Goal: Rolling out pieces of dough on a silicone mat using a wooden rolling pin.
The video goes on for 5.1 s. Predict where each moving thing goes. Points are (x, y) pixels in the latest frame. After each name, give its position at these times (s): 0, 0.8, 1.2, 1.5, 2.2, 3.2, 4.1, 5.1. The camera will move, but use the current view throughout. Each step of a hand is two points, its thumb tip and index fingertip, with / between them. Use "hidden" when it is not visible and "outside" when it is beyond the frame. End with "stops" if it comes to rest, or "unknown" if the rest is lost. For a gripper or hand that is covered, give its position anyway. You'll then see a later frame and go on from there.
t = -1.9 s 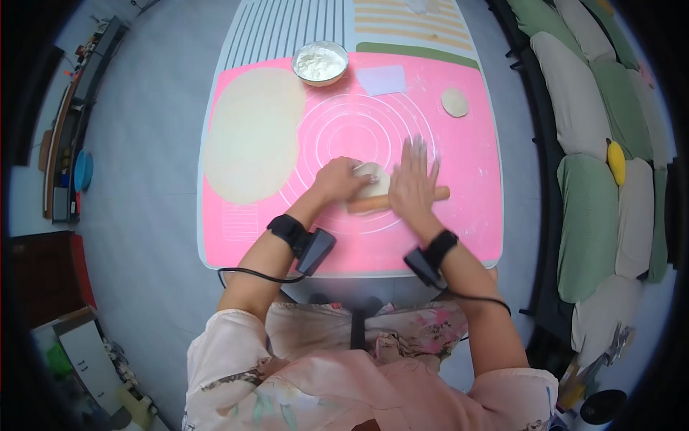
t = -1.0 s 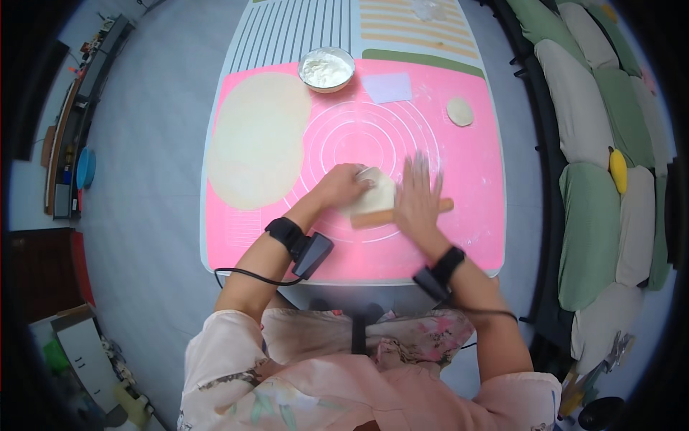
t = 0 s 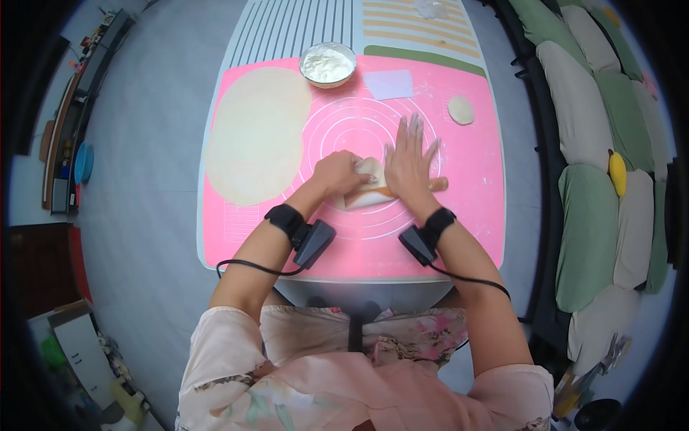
wooden rolling pin: (396, 192) (396, 228) (396, 190) (396, 221) (394, 189) (393, 211) (393, 210) (391, 187)
round dough sheet: (364, 183) (367, 184) (378, 191) (368, 194) (367, 191) (356, 193) (362, 188) (368, 189)
left hand: (372, 179)/(362, 175) (368, 171)/(360, 166) (385, 178)/(372, 172) (361, 181)/(356, 174) (369, 177)/(355, 173) (353, 183)/(348, 179) (366, 174)/(354, 168) (368, 173)/(351, 169)
right hand: (387, 153)/(402, 125) (409, 217)/(420, 190) (402, 139)/(421, 113) (405, 211)/(419, 183) (391, 149)/(406, 122) (392, 197)/(403, 166) (391, 195)/(404, 165) (382, 144)/(400, 117)

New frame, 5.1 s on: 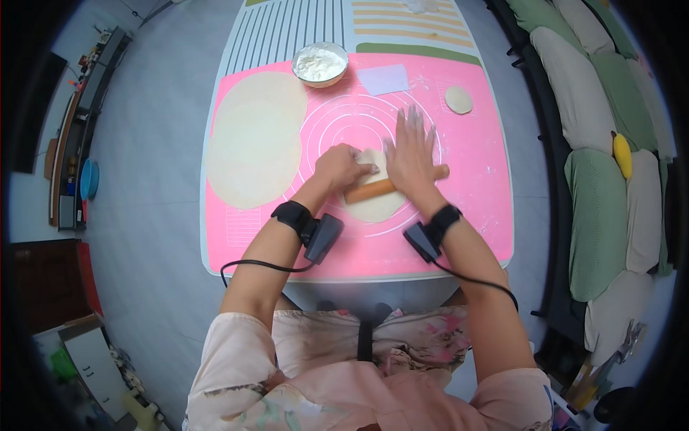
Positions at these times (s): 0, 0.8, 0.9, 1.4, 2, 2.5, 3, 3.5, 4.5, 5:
wooden rolling pin: (397, 183) (414, 233) (424, 223) (466, 187) (472, 184) (465, 187) (470, 186) (468, 183) (471, 184) (415, 184)
round dough sheet: (374, 185) (364, 192) (364, 190) (361, 193) (361, 193) (361, 193) (361, 193) (359, 191) (388, 183) (389, 181)
left hand: (374, 170)/(357, 167) (391, 192)/(396, 161) (389, 189)/(392, 160) (322, 73)/(322, 68) (345, 139)/(351, 142) (315, 52)/(313, 53) (368, 149)/(370, 150) (381, 189)/(370, 163) (389, 192)/(374, 159) (365, 177)/(345, 160)
right hand: (387, 140)/(402, 111) (423, 239)/(421, 217) (429, 237)/(424, 218) (470, 199)/(476, 184) (472, 192)/(480, 178) (467, 194)/(474, 180) (470, 194)/(477, 179) (469, 190)/(476, 176) (471, 192)/(478, 178) (418, 196)/(427, 178)

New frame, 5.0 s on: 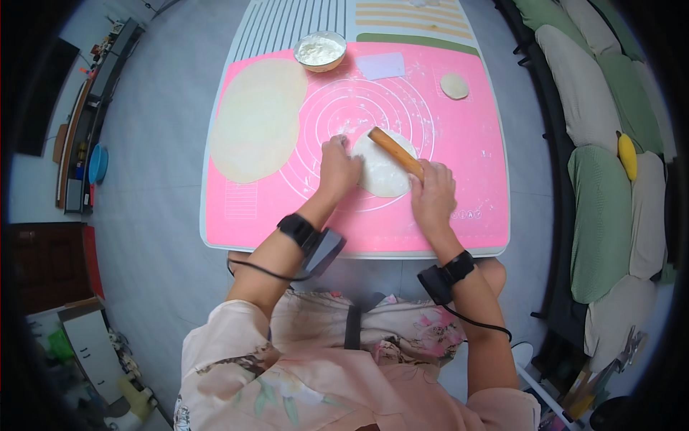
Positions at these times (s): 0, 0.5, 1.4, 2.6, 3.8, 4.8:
wooden rolling pin: (410, 165) (393, 163) (395, 166) (403, 141) (392, 163) (392, 170)
round dough sheet: (385, 163) (386, 165) (389, 157) (399, 140) (393, 161) (387, 157)
left hand: (361, 157)/(343, 141) (365, 169)/(351, 161) (393, 185)/(394, 154) (331, 149)/(328, 135) (387, 171)/(387, 143) (400, 181)/(397, 153)
right hand: (413, 177)/(422, 160) (397, 170)/(399, 152) (395, 178)/(396, 155) (379, 121)/(396, 96) (416, 196)/(418, 179) (404, 183)/(402, 157)

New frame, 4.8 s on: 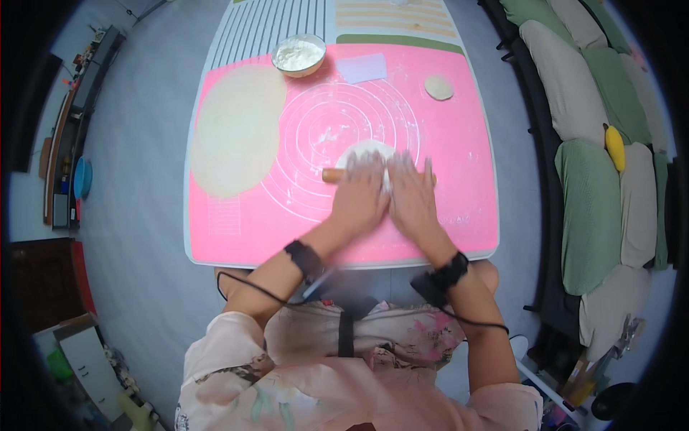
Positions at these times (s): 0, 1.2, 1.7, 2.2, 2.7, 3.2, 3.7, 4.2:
wooden rolling pin: (379, 178) (382, 156) (381, 149) (380, 175) (389, 139) (387, 181) (388, 168) (393, 153)
round dough sheet: (374, 165) (380, 156) (377, 148) (368, 175) (389, 142) (380, 166) (383, 163) (390, 152)
left hand: (388, 189)/(384, 160) (323, 184)/(336, 183) (335, 178)/(350, 181) (352, 172)/(358, 172) (357, 150)/(369, 126) (385, 196)/(390, 169) (321, 169)/(316, 147) (327, 182)/(324, 163)
right hand: (391, 190)/(389, 164) (352, 137)/(365, 106) (353, 132)/(364, 100) (404, 209)/(407, 186) (419, 154)/(418, 134) (398, 190)/(396, 164) (362, 168)/(369, 138) (365, 134)/(378, 106)

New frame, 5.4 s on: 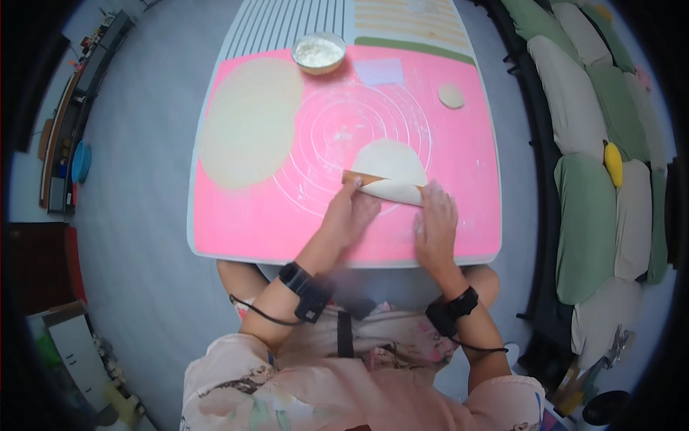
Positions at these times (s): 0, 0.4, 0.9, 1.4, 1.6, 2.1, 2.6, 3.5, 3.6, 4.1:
wooden rolling pin: (395, 189) (403, 178) (396, 138) (390, 190) (392, 190) (390, 176) (386, 191) (405, 146) (397, 155) (390, 162)
round dough sheet: (390, 172) (405, 181) (396, 137) (386, 175) (393, 176) (387, 169) (383, 178) (403, 145) (396, 155) (386, 161)
left hand: (359, 181)/(371, 185) (394, 184)/(396, 173) (363, 151)/(373, 127) (389, 201)/(390, 172) (363, 167)/(364, 142) (328, 174)/(329, 154) (322, 178)/(323, 164) (354, 185)/(365, 185) (354, 188)/(367, 189) (341, 188)/(353, 188)
right hand: (414, 217)/(421, 189) (424, 215)/(426, 197) (422, 159)/(422, 136) (394, 201)/(395, 173) (376, 201)/(379, 170) (368, 190)/(375, 156) (360, 204)/(361, 170) (379, 117)/(398, 93) (370, 136)/(390, 110) (385, 146)/(398, 122)

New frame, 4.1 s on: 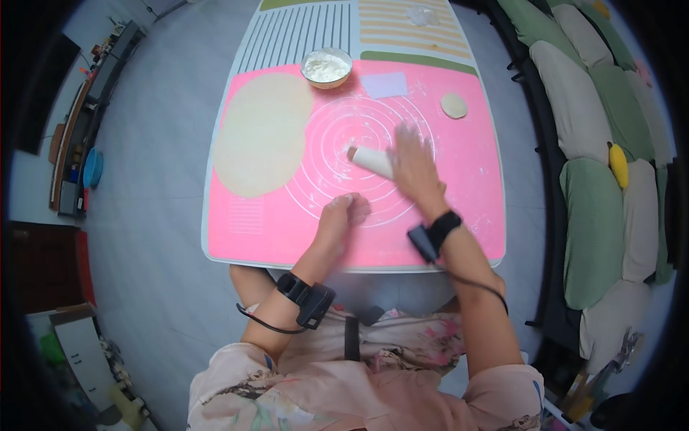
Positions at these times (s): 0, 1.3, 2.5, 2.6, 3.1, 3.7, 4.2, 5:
wooden rolling pin: (396, 170) (399, 196) (390, 196) (396, 181) (395, 163) (387, 193) (388, 183) (403, 145)
round dough sheet: (393, 169) (384, 200) (390, 179) (394, 170) (395, 163) (388, 181) (389, 176) (403, 145)
left hand: (349, 195)/(361, 195) (350, 187)/(366, 194) (386, 206)/(389, 179) (370, 176)/(367, 151) (332, 178)/(331, 161) (329, 184)/(327, 167) (327, 184)/(325, 169) (362, 197)/(362, 187)
right hand: (392, 155)/(404, 131) (419, 232)/(425, 212) (392, 210)/(396, 177) (386, 193)/(392, 160) (375, 151)/(380, 124) (364, 212)/(367, 175) (362, 191)/(359, 162) (385, 141)/(396, 115)

